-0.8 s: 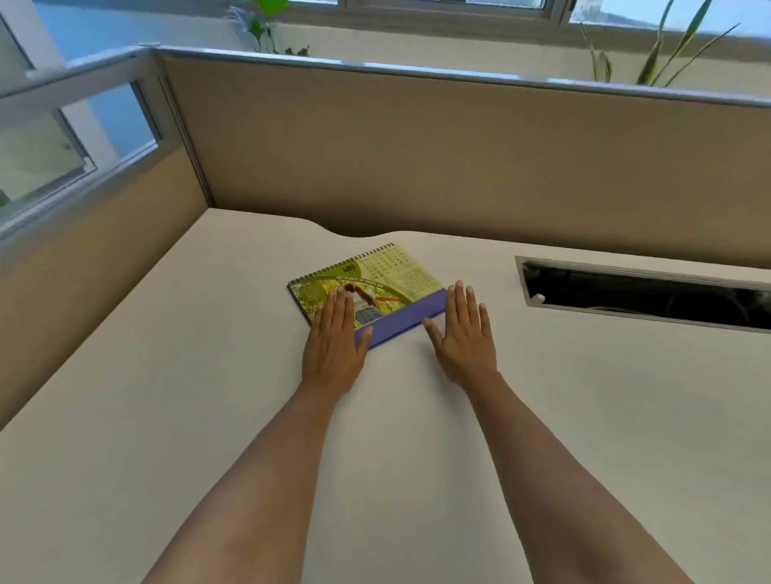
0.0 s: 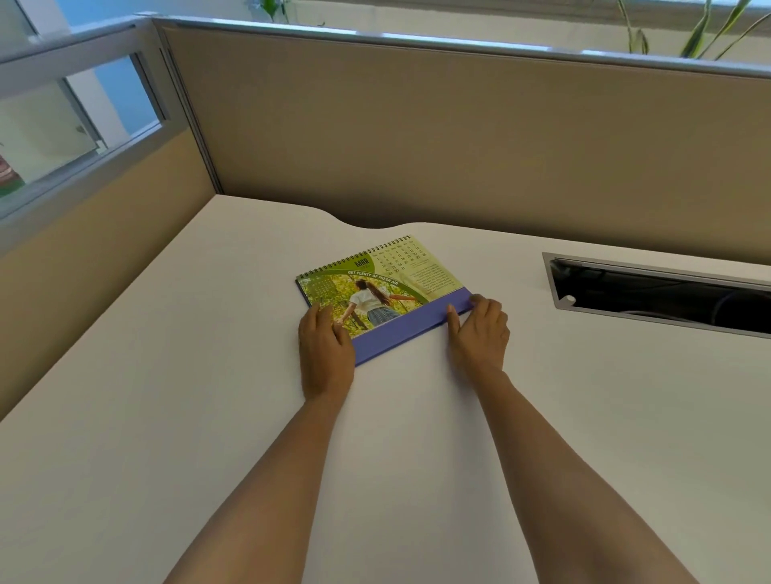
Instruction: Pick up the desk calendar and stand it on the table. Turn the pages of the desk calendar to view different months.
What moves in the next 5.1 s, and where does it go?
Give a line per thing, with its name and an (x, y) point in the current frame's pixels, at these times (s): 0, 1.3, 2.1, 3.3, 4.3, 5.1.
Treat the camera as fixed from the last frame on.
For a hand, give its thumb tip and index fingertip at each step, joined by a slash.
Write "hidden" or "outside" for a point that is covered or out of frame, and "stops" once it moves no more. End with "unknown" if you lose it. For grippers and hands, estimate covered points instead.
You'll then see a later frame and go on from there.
spiral-bound desk calendar: (383, 297) (360, 264) (362, 282) (359, 285) (365, 295) (357, 288)
left hand: (332, 322)/(327, 305) (246, 235)/(274, 253) (246, 218)/(276, 263) (251, 290)/(253, 273) (213, 289)/(252, 277) (179, 273)/(246, 276)
right hand: (452, 305)/(473, 297) (434, 268)/(441, 242) (438, 224)/(430, 243) (456, 278)/(455, 266) (465, 278)/(468, 280) (410, 207)/(418, 173)

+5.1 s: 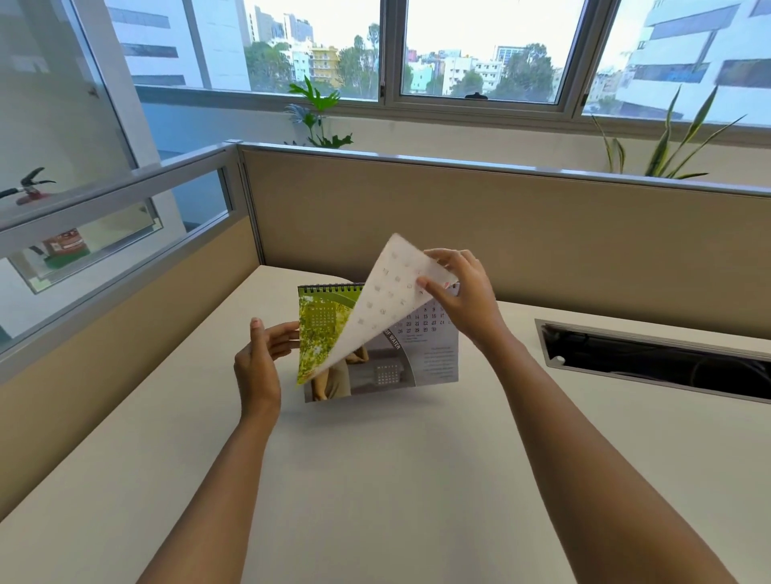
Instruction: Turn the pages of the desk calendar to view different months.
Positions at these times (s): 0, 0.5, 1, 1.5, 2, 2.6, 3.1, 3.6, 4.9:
left hand: (251, 322)/(295, 326) (299, 305)/(295, 288) (307, 297)/(304, 285) (297, 296)/(293, 288) (296, 295)/(290, 288) (261, 286)/(292, 295) (297, 298)/(296, 287) (294, 288)/(293, 290) (294, 298)/(297, 299)
right hand: (420, 279)/(426, 255) (445, 264)/(448, 265) (460, 288)/(460, 289) (455, 328)/(460, 321) (465, 336)/(467, 325) (501, 269)/(447, 279) (436, 294)/(433, 279) (452, 289)/(453, 289) (454, 293)/(456, 286)

